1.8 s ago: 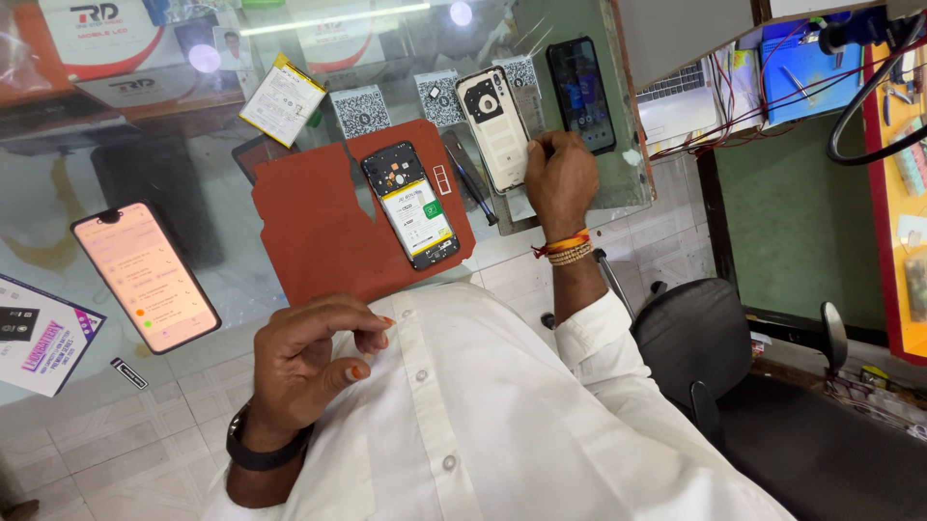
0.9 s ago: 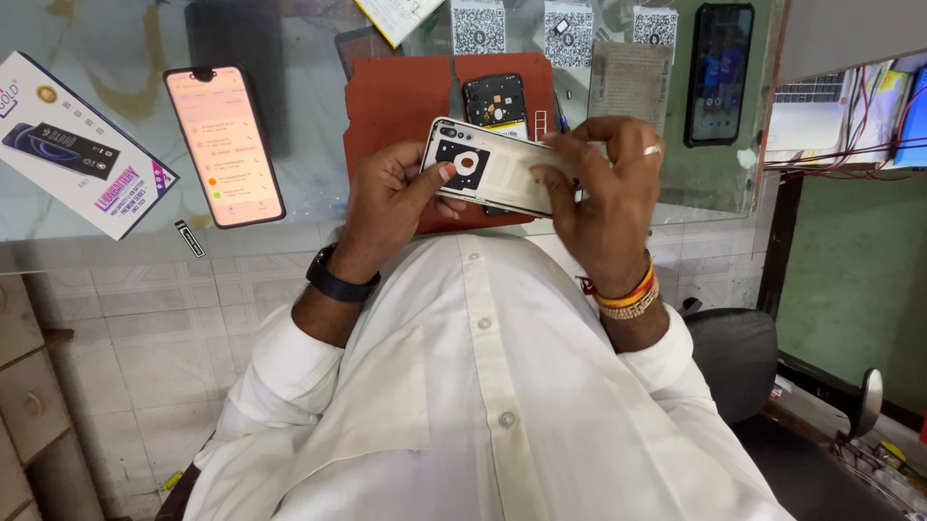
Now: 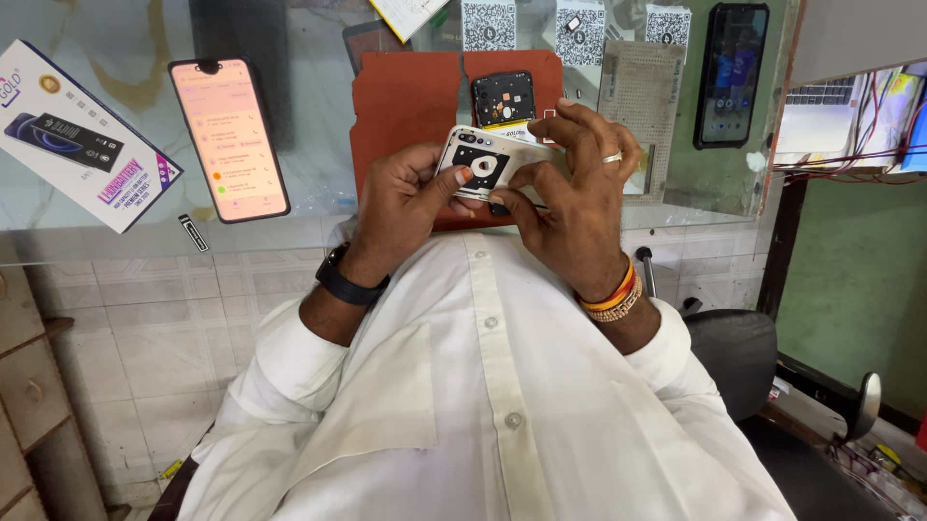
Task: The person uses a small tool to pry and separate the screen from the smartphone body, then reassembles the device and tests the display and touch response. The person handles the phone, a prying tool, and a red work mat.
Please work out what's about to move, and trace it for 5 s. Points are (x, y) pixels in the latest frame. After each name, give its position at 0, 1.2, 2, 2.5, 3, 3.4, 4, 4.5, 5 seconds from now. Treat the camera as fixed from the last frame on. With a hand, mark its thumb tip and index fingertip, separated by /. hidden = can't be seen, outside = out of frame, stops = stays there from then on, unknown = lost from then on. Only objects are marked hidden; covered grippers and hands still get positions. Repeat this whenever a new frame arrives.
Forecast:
white phone back cover: (504, 168) (505, 155) (502, 151) (505, 149) (504, 143) (473, 128) (381, 130) (330, 145) (339, 135)
black smartphone body with screen: (505, 111) (505, 111) (505, 111) (505, 111) (505, 111) (505, 111) (505, 111) (499, 137) (495, 139)
left hand: (465, 169)/(473, 163) (463, 161)/(474, 154) (462, 157)/(474, 149) (461, 156)/(473, 146) (447, 148)/(458, 138) (374, 135)/(399, 117) (263, 116)/(366, 52) (209, 126)/(316, 83) (219, 114)/(337, 60)
right hand: (490, 194)/(520, 187) (486, 196)/(495, 193) (488, 193)/(495, 192) (488, 193)/(498, 196) (533, 164)/(549, 143) (542, 136)/(547, 105) (460, 168)/(467, 139) (479, 192)/(544, 148) (497, 165)/(527, 151)

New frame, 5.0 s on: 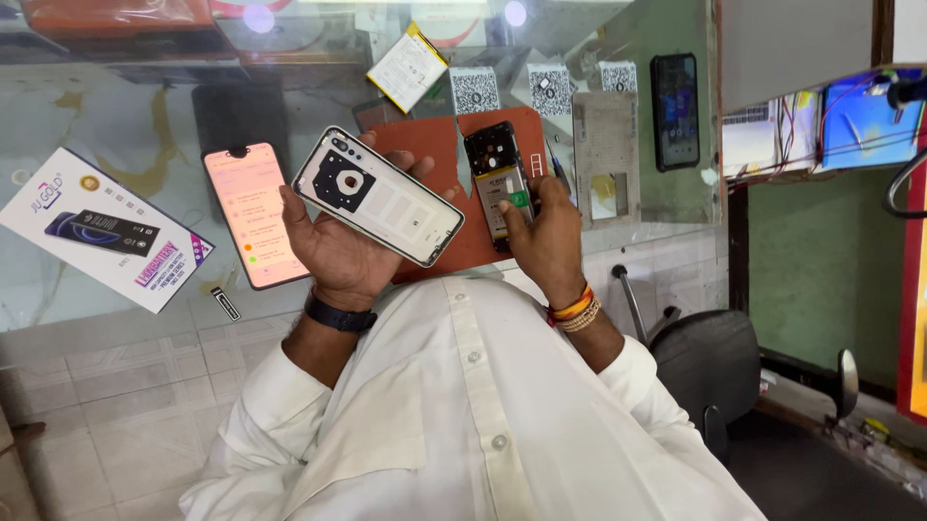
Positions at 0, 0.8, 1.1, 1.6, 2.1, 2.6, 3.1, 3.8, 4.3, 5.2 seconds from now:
white phone back cover: (378, 197) (407, 179) (415, 171) (416, 191) hidden hidden hidden hidden hidden hidden
black smartphone body with screen: (500, 185) (532, 162) (474, 153) (438, 161) (431, 170) (426, 170) (442, 155) (437, 151) (448, 155) (480, 185)
left hand: (277, 192)/(372, 135) (307, 172)/(398, 111) (330, 155)/(407, 106) (348, 147)/(410, 107) (348, 150)/(415, 100) (343, 147)/(420, 102) (354, 129)/(437, 83) (410, 137)/(431, 88) (427, 138)/(439, 114) (479, 166)/(483, 148)
right hand: (503, 207)/(527, 192) (544, 189)/(521, 119) (465, 197)/(475, 105) (455, 178)/(457, 105) (446, 186)/(445, 117) (442, 187)/(446, 128) (445, 176)/(459, 110) (496, 180)/(504, 152) (507, 202)/(494, 183) (483, 165)/(488, 131)

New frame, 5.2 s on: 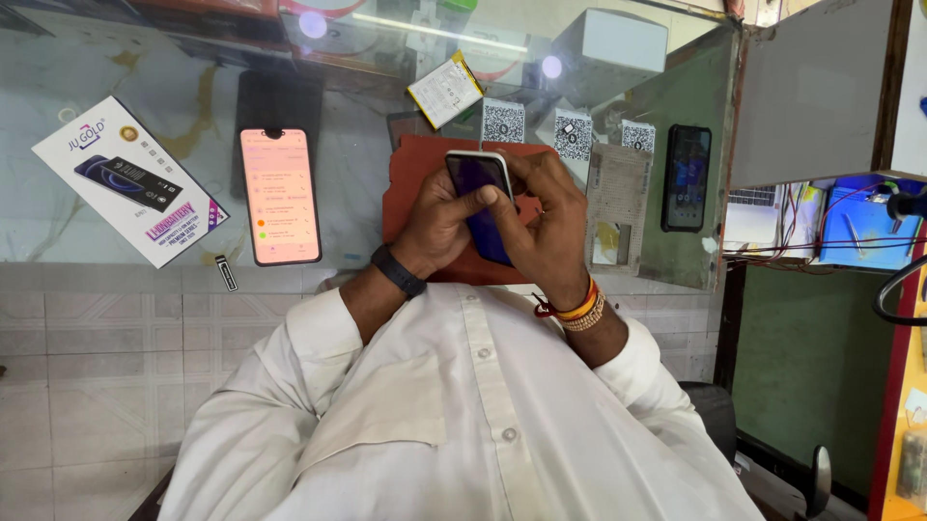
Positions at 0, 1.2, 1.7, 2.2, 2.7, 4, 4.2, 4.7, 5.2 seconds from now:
black smartphone body with screen: (484, 205) (478, 207) (467, 190) (470, 200) (469, 209) (461, 181) (468, 201) (490, 189) (495, 190)
left hand: (486, 188)/(493, 174) (466, 178)/(473, 167) (439, 161)/(438, 142) (465, 203)/(469, 192) (466, 212)/(464, 202) (481, 192)/(447, 121) (492, 212)/(454, 120) (504, 213)/(474, 107) (503, 218)/(489, 116)
right hand: (490, 187)/(500, 157) (489, 189)/(489, 168) (481, 202)/(485, 176) (484, 216)/(484, 203) (480, 223)/(479, 200) (497, 220)/(490, 217) (499, 215)/(492, 210) (526, 191)/(515, 179) (538, 183)/(539, 153)

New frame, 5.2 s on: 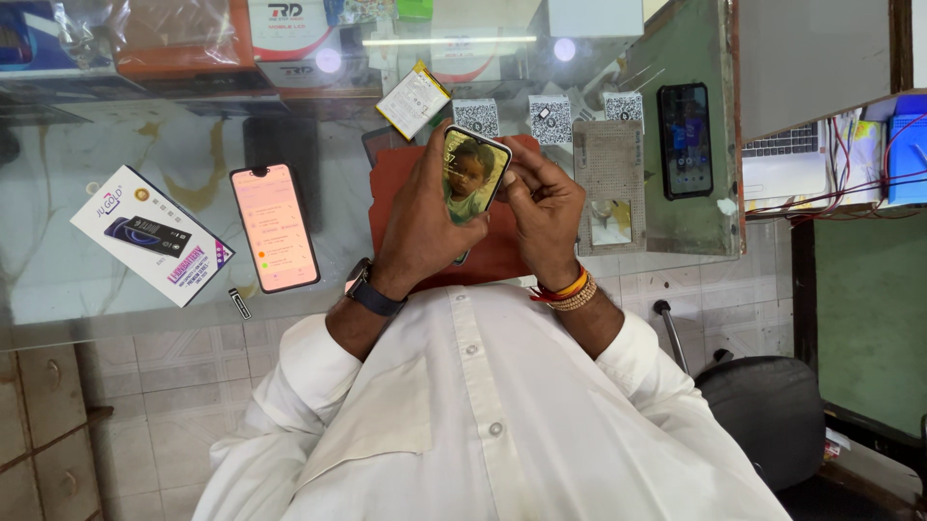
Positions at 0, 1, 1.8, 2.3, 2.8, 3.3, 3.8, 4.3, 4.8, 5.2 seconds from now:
black smartphone body with screen: (466, 188) (471, 199) (480, 219) (476, 169) (482, 139) (482, 120) (479, 104) (486, 57) (488, 1) outside
left hand: (479, 214)/(444, 117) (475, 231)/(467, 137) (468, 257)/(491, 169) (456, 213)/(480, 110) (459, 189)/(496, 74) (460, 172)/(461, 62) (459, 160)/(450, 55) (461, 129)/outside (453, 94)/outside (375, 59)/outside
right hand: (509, 174)/(506, 143) (523, 189)/(507, 176) (529, 225)/(509, 211) (524, 175)/(500, 159) (523, 162)/(511, 133) (544, 133)/(530, 106) (542, 112)/(525, 89) (564, 90)/(553, 50) (596, 62)/(596, 21) (573, 203)/(589, 197)

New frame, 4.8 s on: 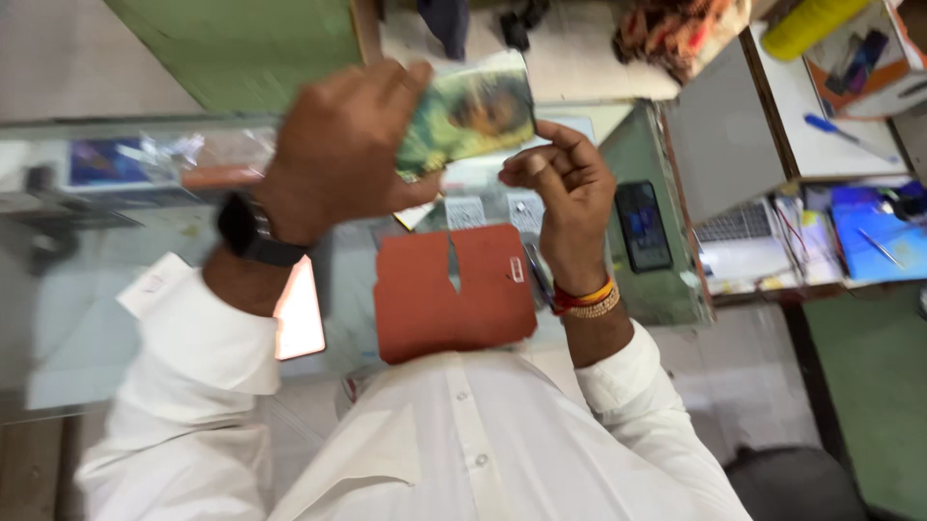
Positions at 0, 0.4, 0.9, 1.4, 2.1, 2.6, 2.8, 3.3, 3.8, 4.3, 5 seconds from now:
black smartphone body with screen: (455, 119) (414, 116) (423, 63) (412, 70) (447, 83) (450, 86) (454, 88) (457, 87) (455, 88) (453, 85) (457, 98)
blue and black screwdriver: (539, 271) (539, 271) (544, 251) (499, 296) (571, 174) (546, 168) (545, 161) (573, 162) (604, 140) (558, 176) (548, 166)
left hand: (435, 178)/(420, 72) (381, 157)/(354, 96) (410, 125)/(386, 9) (403, 130)/(376, 15) (428, 144)/(409, 24) (437, 149)/(416, 26) (440, 149)/(423, 24) (440, 152)/(424, 16) (440, 149)/(429, 20) (437, 150)/(427, 19) (435, 155)/(430, 40)
right hand: (538, 156)/(535, 131) (548, 274)/(562, 268) (553, 268)/(557, 263) (491, 305)/(489, 294) (515, 167)/(544, 150) (487, 157)/(515, 144) (491, 154)/(517, 139) (516, 157)/(544, 140) (572, 137)/(568, 129) (520, 177)/(543, 142) (506, 163)/(526, 144)

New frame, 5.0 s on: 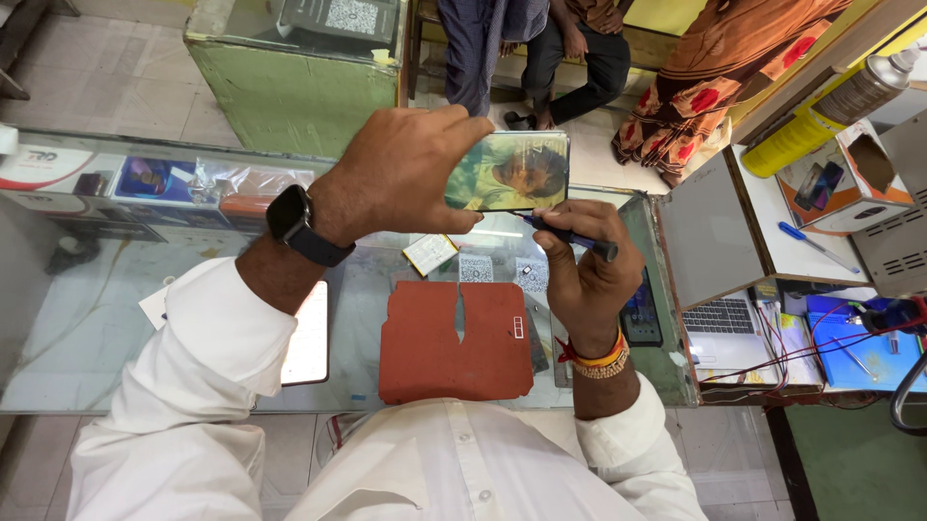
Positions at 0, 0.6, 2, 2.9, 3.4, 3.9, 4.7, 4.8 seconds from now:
black smartphone body with screen: (497, 172) (462, 209) (463, 254) (454, 285) (462, 314) (456, 324) (460, 323) (467, 331)
blue and black screwdriver: (569, 236) (546, 231) (550, 277) (490, 319) (484, 347) (483, 365) stops
left hand: (470, 216)/(482, 126) (465, 225)/(459, 192) (472, 274)/(484, 247) (469, 299)/(471, 277) (456, 308)/(461, 295) (456, 324)/(458, 317) stops
right hand: (535, 229)/(553, 215) (521, 232)/(530, 221) (528, 276)/(535, 268) (482, 305)/(486, 300) (484, 332)/(483, 319) (480, 348)/(472, 323) (474, 344)/(476, 328) (474, 343)/(475, 327)

